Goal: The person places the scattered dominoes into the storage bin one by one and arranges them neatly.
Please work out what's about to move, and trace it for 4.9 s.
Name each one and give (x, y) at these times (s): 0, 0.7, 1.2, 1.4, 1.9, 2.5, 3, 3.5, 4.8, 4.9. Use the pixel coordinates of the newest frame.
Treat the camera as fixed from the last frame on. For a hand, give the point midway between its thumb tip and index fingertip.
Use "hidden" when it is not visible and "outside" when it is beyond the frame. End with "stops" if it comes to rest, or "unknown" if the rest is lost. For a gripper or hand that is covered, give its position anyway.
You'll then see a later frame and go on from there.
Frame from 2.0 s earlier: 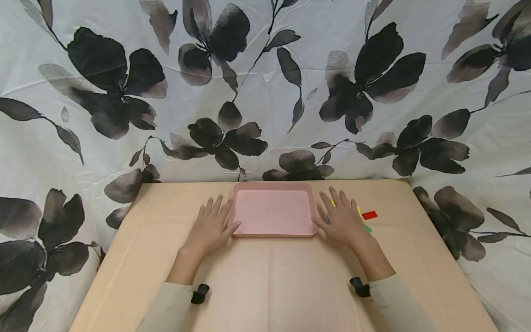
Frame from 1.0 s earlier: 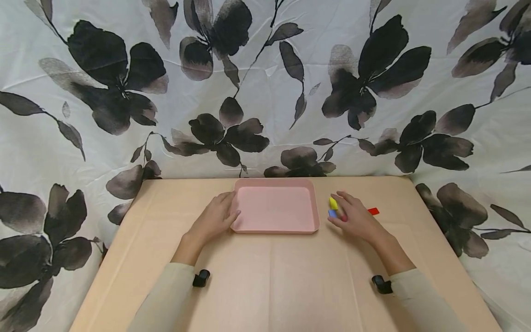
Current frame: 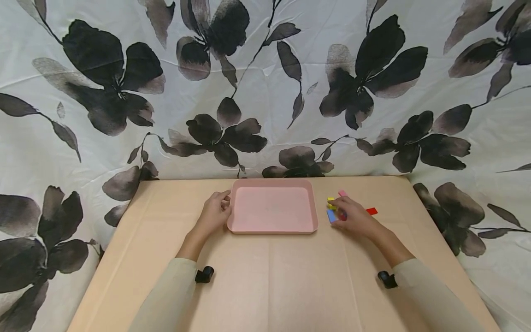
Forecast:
blue domino: (331, 216) (331, 216) (331, 213) (330, 212) (323, 200) (302, 192) (283, 190) (267, 191) (245, 198) (245, 198)
right hand: (329, 214) (328, 218) (328, 216) (327, 214) (321, 202) (299, 194) (279, 191) (264, 193) (242, 200) (241, 200)

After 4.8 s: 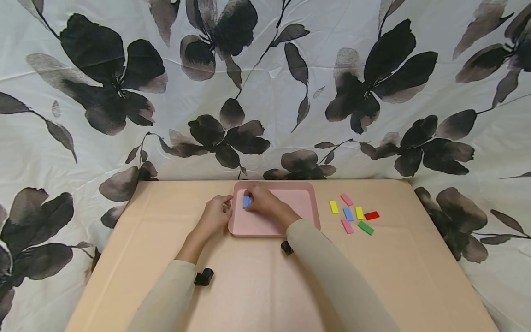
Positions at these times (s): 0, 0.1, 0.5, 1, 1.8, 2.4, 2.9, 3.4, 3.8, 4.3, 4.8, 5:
right hand: (242, 204) (242, 204) (241, 205) (240, 205) (255, 201) (284, 201) (321, 203) (344, 207) stops

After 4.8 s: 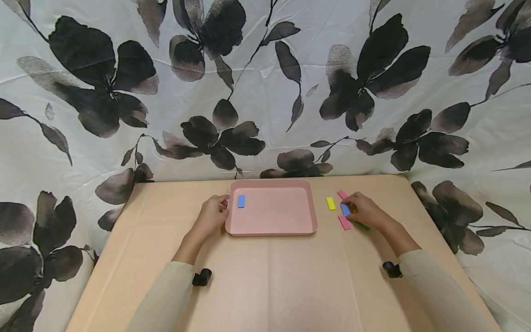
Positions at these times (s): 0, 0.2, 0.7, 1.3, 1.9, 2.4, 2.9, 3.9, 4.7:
blue domino: (346, 210) (346, 209) (344, 203) (319, 203) (288, 202) (269, 201) (254, 203) (244, 207) (245, 206)
right hand: (344, 212) (344, 211) (342, 205) (319, 204) (287, 203) (266, 201) (251, 204) (243, 208) (242, 207)

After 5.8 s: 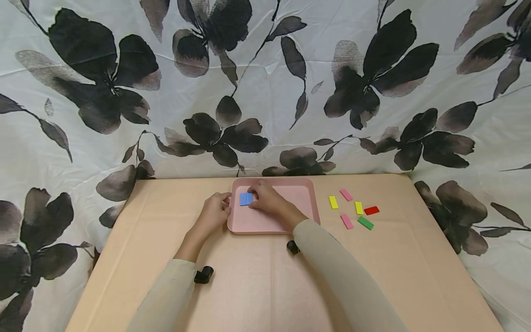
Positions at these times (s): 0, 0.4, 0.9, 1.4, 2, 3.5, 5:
right hand: (247, 200) (247, 201) (247, 200) (260, 195) (299, 190) (331, 206) (326, 199)

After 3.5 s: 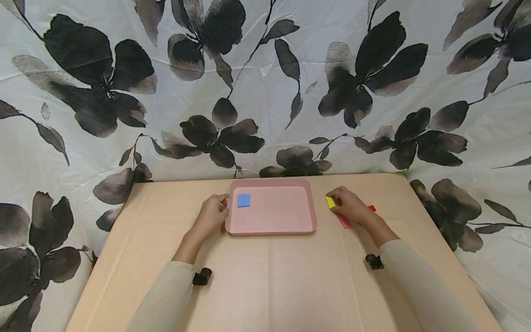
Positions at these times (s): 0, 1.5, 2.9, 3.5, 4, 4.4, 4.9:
yellow domino: (330, 202) (324, 194) (276, 195) (262, 196) (255, 200) stops
right hand: (328, 204) (323, 197) (273, 196) (259, 199) (252, 202) stops

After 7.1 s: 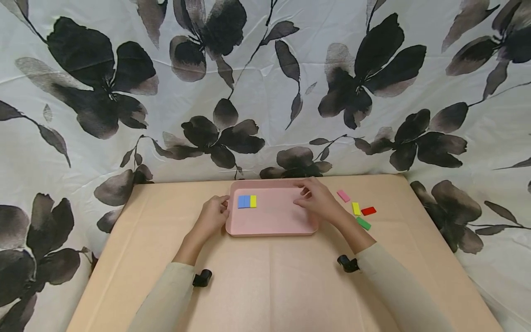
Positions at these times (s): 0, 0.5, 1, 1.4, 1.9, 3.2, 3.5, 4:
yellow domino: (356, 208) (356, 208) (356, 208) (356, 208) (355, 208) (355, 207) (351, 203) (338, 193)
right hand: (293, 194) (329, 195) (351, 200) (353, 207) (354, 210) (353, 209) (349, 205) (337, 196)

